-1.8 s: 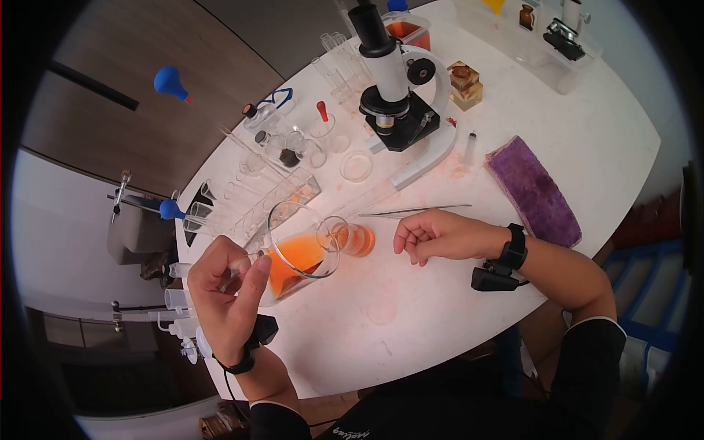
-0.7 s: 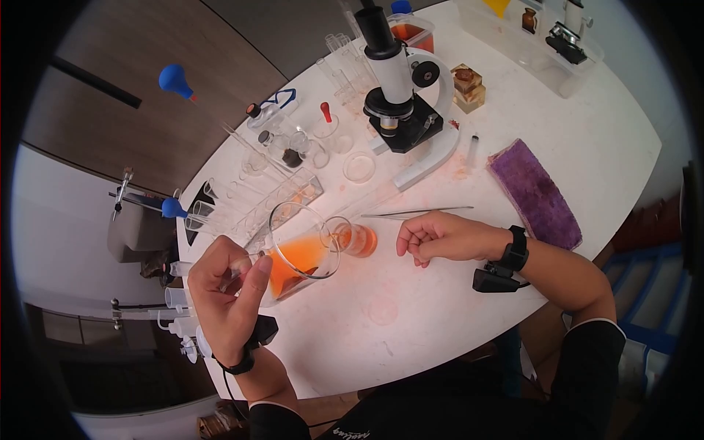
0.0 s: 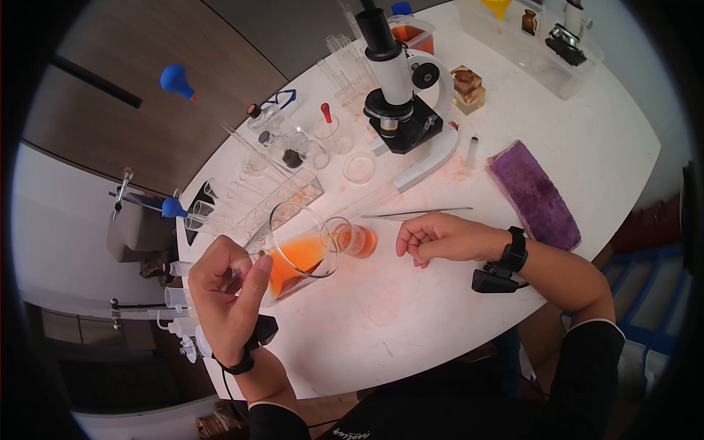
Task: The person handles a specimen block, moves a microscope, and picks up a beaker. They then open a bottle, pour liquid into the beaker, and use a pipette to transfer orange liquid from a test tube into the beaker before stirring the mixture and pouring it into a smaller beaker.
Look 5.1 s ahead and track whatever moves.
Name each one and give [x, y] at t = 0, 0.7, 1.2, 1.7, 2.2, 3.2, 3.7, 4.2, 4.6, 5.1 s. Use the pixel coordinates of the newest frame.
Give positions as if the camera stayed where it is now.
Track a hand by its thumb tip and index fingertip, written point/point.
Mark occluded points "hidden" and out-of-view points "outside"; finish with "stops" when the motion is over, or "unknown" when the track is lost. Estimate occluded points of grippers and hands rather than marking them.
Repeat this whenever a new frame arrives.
large glass beaker with handle: [296, 252] [298, 251] [299, 253] [299, 252] [299, 253] [297, 250] [299, 248] [306, 248] [311, 249] [315, 246]
left hand: [264, 259]/[245, 280] [266, 258]/[247, 280] [269, 259]/[248, 281] [267, 260]/[248, 281] [270, 261]/[247, 282] [264, 259]/[244, 280] [268, 257]/[245, 280] [274, 258]/[249, 282] [277, 260]/[252, 285] [280, 255]/[254, 281]

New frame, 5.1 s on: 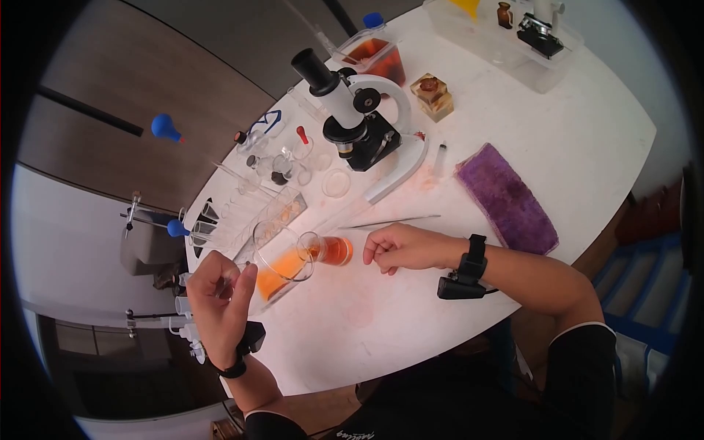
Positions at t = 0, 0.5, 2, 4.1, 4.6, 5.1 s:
large glass beaker with handle: [278, 260] [275, 261] [259, 254] [271, 261] [274, 259] [252, 256]
left hand: [250, 268]/[232, 288] [249, 268]/[231, 287] [231, 259]/[217, 281] [245, 266]/[229, 285] [246, 265]/[230, 285] [219, 257]/[214, 281]

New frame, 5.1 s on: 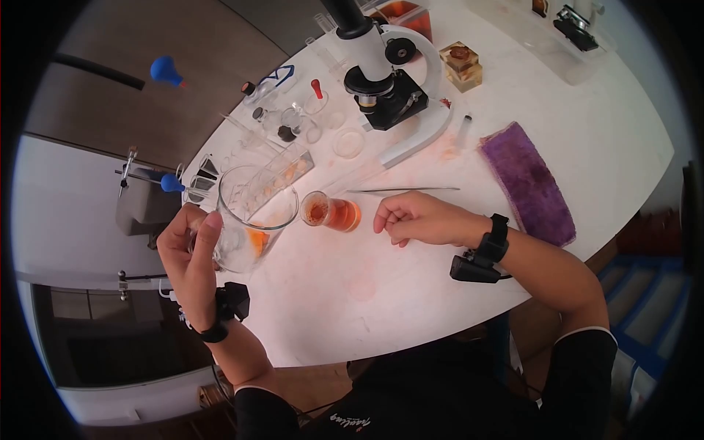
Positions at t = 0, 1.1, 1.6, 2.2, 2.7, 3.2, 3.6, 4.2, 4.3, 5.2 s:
large glass beaker with handle: [252, 214] [278, 220] [282, 221] [278, 221] [280, 219] [277, 219] [262, 214] [231, 224] [237, 233] [262, 240]
left hand: [214, 214]/[207, 241] [247, 226]/[227, 249] [254, 228]/[231, 249] [252, 227]/[229, 248] [254, 226]/[229, 246] [250, 226]/[227, 247] [223, 218]/[214, 241] [188, 241]/[192, 261] [198, 247]/[201, 270] [241, 261]/[240, 278]

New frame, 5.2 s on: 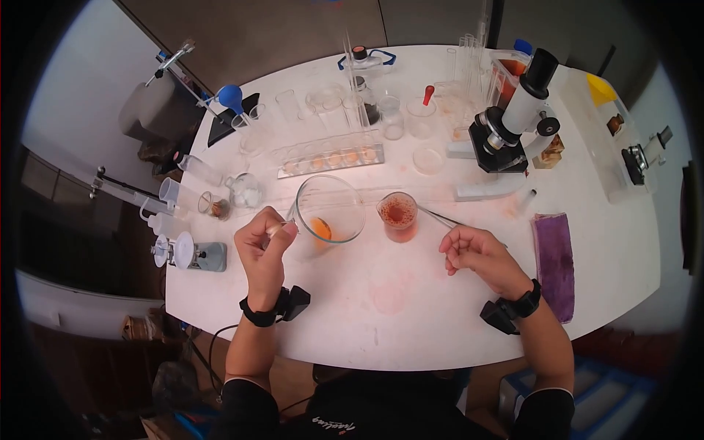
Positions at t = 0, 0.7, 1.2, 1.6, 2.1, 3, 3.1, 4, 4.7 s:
long glass pipette with blue bulb: [351, 66] [351, 66] [351, 66] [351, 66] [351, 66] [351, 53] [350, 54] [316, 16] [313, 14]
left hand: [291, 228]/[279, 246] [293, 230]/[283, 247] [281, 228]/[276, 247] [284, 231]/[279, 250] [292, 237]/[283, 255] [294, 244]/[287, 261] stops
right hand: [454, 259]/[445, 252] [452, 261]/[444, 251] [451, 262]/[443, 251] [453, 267]/[445, 255] [501, 259]/[497, 219] outside outside unknown

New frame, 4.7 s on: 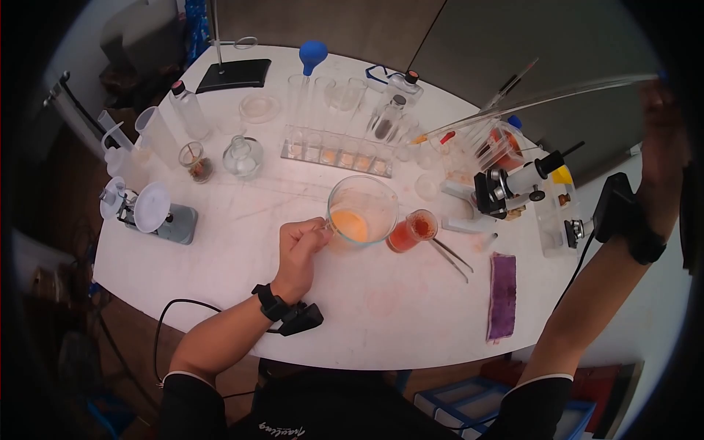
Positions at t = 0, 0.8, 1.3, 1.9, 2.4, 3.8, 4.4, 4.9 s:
long glass pipette with blue bulb: [539, 101] [546, 184] [525, 214] [513, 224] [511, 228] [509, 238] [508, 241] [508, 243]
left hand: [324, 232]/[308, 251] [323, 236]/[308, 250] [325, 234]/[313, 244] [324, 236]/[335, 240] [327, 234]/[329, 245] stops

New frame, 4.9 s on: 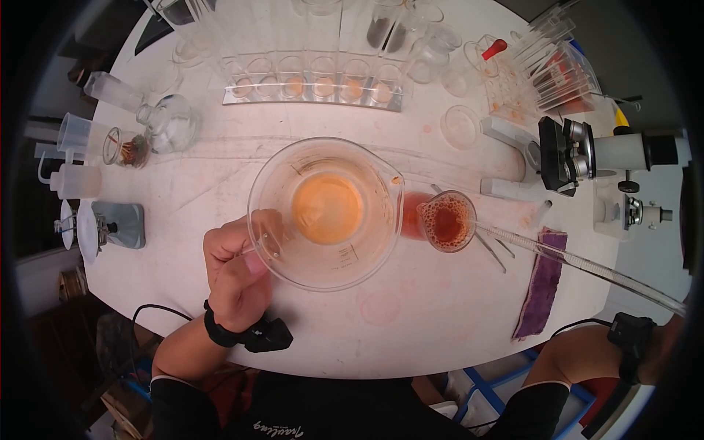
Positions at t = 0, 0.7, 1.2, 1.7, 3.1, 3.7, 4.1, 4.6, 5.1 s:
long glass pipette with blue bulb: [575, 260] [579, 265] [580, 268] [580, 267] [581, 263] [594, 258] [583, 240] [586, 308] [608, 312]
left hand: [255, 258]/[260, 269] [256, 261]/[265, 265] [255, 262]/[270, 265] [255, 263]/[272, 266] [255, 260]/[268, 265] [254, 261]/[282, 256] [258, 258]/[276, 257] [260, 254]/[248, 264] [260, 253]/[251, 264]

